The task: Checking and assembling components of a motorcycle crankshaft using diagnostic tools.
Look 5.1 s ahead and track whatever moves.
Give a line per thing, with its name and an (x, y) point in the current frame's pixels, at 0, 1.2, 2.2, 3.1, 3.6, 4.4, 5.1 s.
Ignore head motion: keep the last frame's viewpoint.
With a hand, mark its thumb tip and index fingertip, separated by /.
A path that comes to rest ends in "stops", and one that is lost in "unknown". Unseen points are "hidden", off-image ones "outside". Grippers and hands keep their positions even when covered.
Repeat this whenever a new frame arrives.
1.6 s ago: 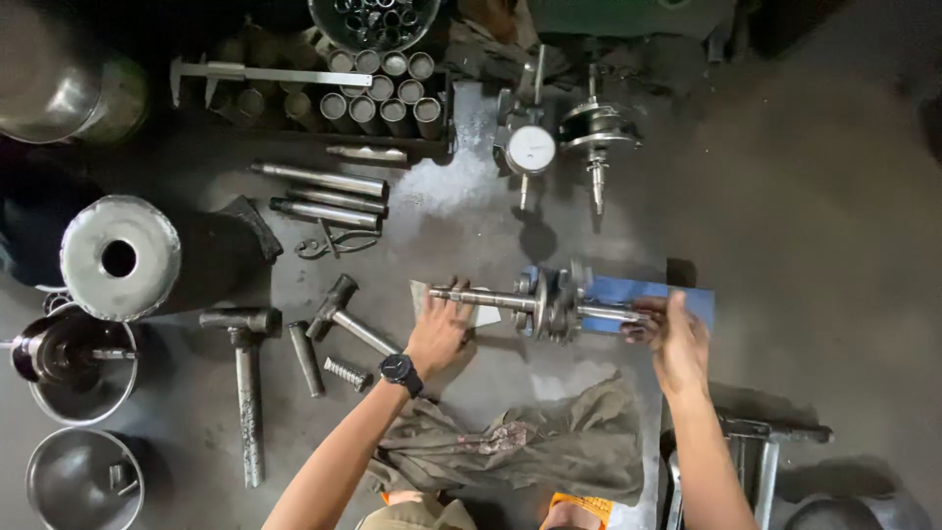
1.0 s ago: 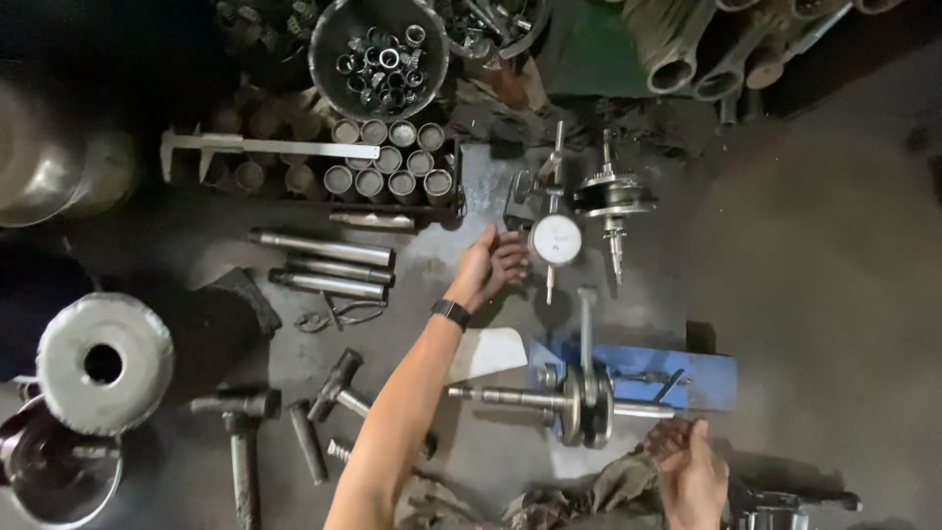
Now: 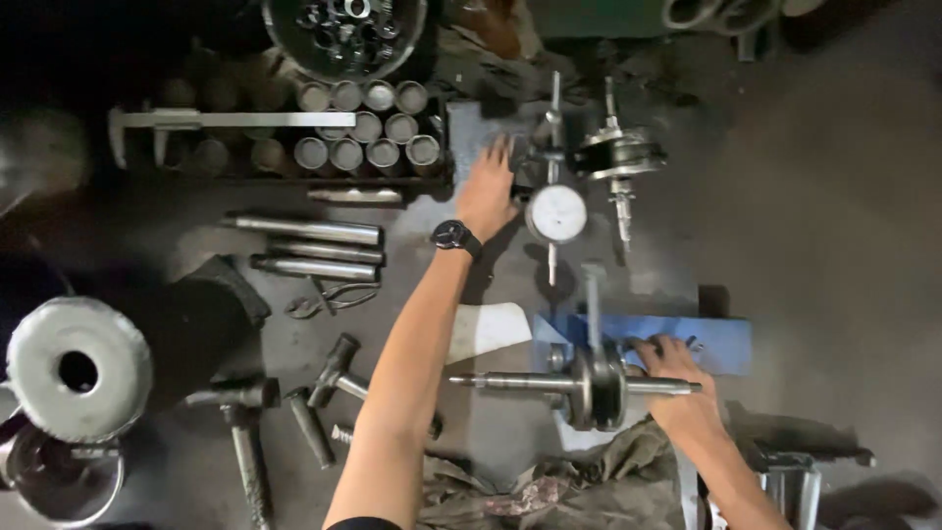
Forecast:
dial indicator on magnetic stand: (556, 212) (471, 306) (460, 318) (471, 313) (460, 311) (475, 312) (473, 313)
left hand: (506, 203)/(509, 139) (446, 282)/(426, 250) (474, 266)/(481, 273) (439, 263)/(460, 263) (440, 279)/(429, 216) (459, 266)/(440, 210) (450, 270)/(442, 212)
right hand: (637, 368)/(635, 338) (632, 372)/(645, 362) (733, 349)/(696, 356) (709, 353)/(675, 362) (674, 380)/(668, 386) (702, 367)/(682, 380) (699, 371)/(689, 375)

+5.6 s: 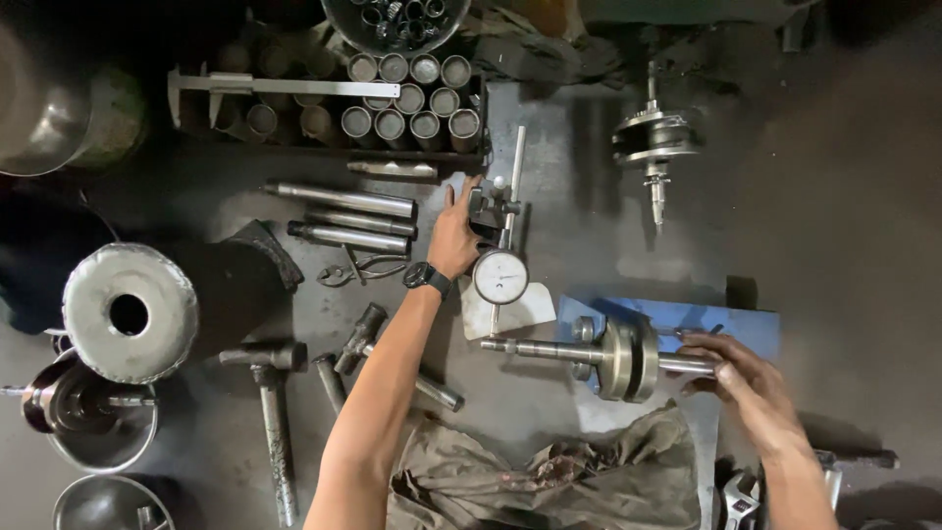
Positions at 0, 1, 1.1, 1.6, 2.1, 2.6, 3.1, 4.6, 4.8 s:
dial indicator on magnetic stand: (500, 277) (525, 281) (525, 281) (526, 281) (525, 281) (523, 282) (524, 280) (532, 291) (532, 291)
left hand: (479, 227)/(479, 174) (504, 239)/(496, 179) (504, 238)/(497, 179) (505, 239)/(498, 179) (501, 242)/(498, 180) (506, 242)/(496, 178) (509, 241)/(497, 177) (509, 366)/(518, 357) (546, 397)/(535, 349)
right hand: (711, 362)/(690, 343) (693, 363)/(684, 375) (686, 373)/(682, 371) (694, 361)/(684, 374) (708, 358)/(681, 353) (686, 381)/(685, 364) (700, 359)/(688, 376) (709, 358)/(683, 359) (699, 360)/(680, 378)

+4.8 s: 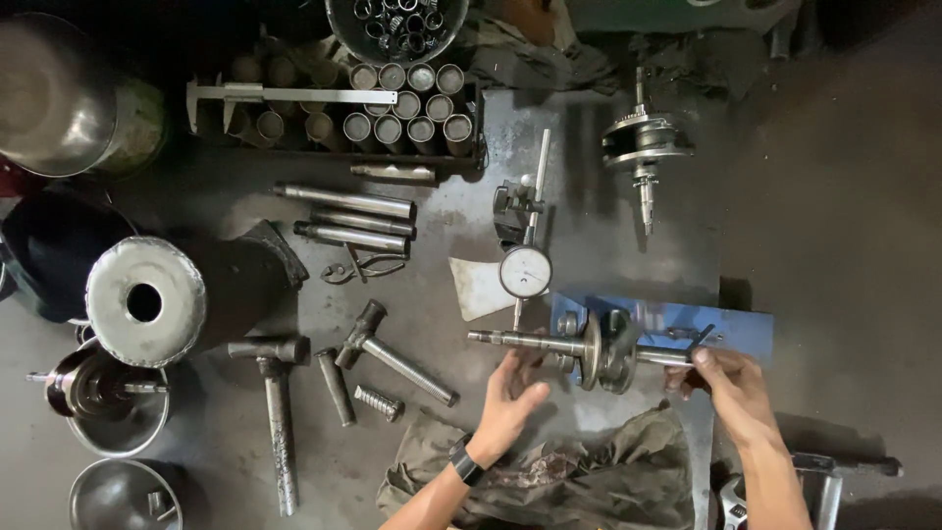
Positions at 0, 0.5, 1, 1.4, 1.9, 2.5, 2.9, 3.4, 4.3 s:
steel crankshaft with connecting rod: (608, 350) (611, 353) (610, 352) (609, 350) (608, 351) (610, 351) (608, 361) (674, 461) outside
left hand: (545, 384)/(534, 340) (570, 392)/(555, 342) (572, 394)/(564, 355) (568, 392)/(562, 362) (568, 391)/(560, 356) (555, 378)/(545, 339) (547, 369)/(548, 345) (697, 401)/(708, 420) (593, 298)/(609, 270)
right hand: (694, 349)/(677, 368) (706, 352)/(681, 348) (685, 365)/(682, 357) (700, 355)/(679, 339) (684, 362)/(681, 356) (711, 354)/(685, 332) (684, 378)/(683, 355) (766, 447)/(680, 359) outside

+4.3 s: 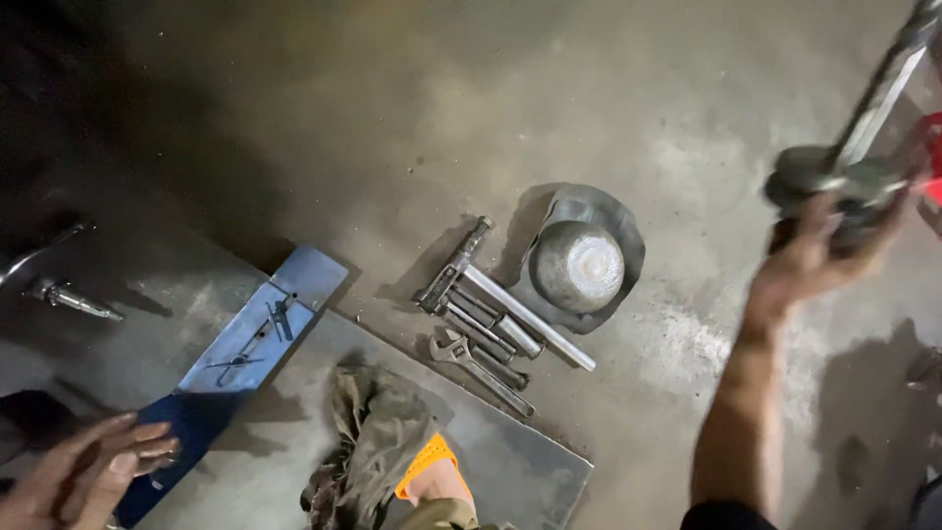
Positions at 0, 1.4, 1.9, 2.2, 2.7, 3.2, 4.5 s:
steel crankshaft with connecting rod: (832, 191) (202, 456) (202, 447) (242, 427) (231, 433) (239, 429) (239, 431)
left hand: (117, 451)/(113, 414) outside outside/(123, 520) (173, 522)/(152, 497) (172, 521)/(153, 496) outside/(145, 499) outside/(150, 498)
right hand: (803, 202)/(873, 181) (185, 461)/(163, 446) (192, 444)/(163, 403) (259, 375)/(287, 380) (254, 406)/(241, 377) (271, 380)/(281, 376) (259, 377)/(288, 383)

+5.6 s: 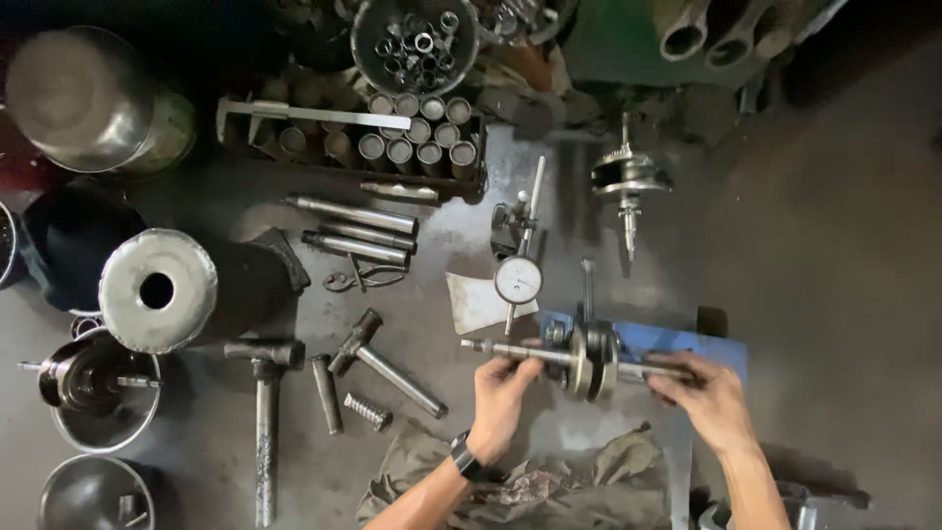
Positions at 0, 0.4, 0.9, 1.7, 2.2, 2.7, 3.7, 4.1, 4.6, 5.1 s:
steel crankshaft with connecting rod: (592, 362) (538, 426) (113, 349) (127, 317) (133, 324) (133, 324) (133, 324) (133, 324) (133, 324) (123, 324)
short threaded steel wedge: (367, 411) (367, 411) (367, 411) (367, 411) (374, 409) (307, 451) (155, 298) (168, 317) (366, 414) (358, 422)
short steel bar: (325, 395) (325, 395) (325, 395) (325, 395) (325, 395) (345, 404) outside (173, 322) (444, 350) (427, 366)
left hand: (536, 364)/(540, 346) (409, 432)/(419, 413) (86, 390)/(85, 364) (88, 354)/(109, 338) (250, 421)/(243, 418) (270, 482)/(281, 466) (63, 360)/(18, 340) (78, 366)/(49, 344) (324, 451)/(306, 441) (105, 365)/(105, 358)
right hand: (655, 379)/(652, 361) (638, 421)/(620, 383) (160, 314)/(117, 305) (163, 287)/(141, 275) (324, 428)/(349, 399) (327, 434)/(368, 432) outside (93, 408)/(147, 384) (412, 382)/(453, 380) (206, 277)/(178, 265)

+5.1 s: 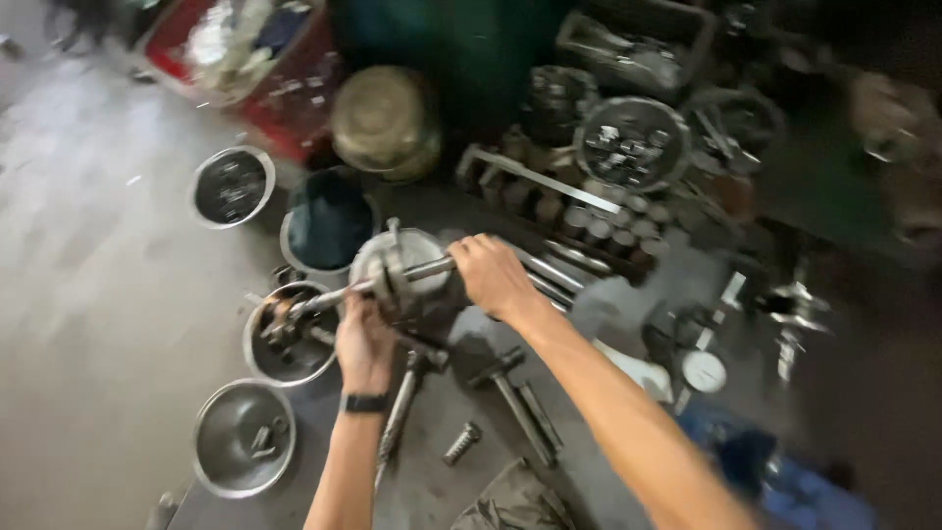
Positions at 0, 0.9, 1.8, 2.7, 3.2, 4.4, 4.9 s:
steel crankshaft with connecting rod: (390, 280) (809, 489) (757, 451) stops
left hand: (356, 305)/(365, 300) (738, 464)/(745, 451) (708, 436)/(704, 416) (737, 463)/(719, 420) (737, 462)/(719, 421) (734, 465)/(711, 420) (733, 467)/(711, 424)
right hand: (465, 267)/(453, 252) outside/(893, 517) (820, 495)/(822, 467) (823, 493)/(807, 485) (811, 497)/(805, 488) (843, 482)/(813, 474) (811, 499)/(806, 489)

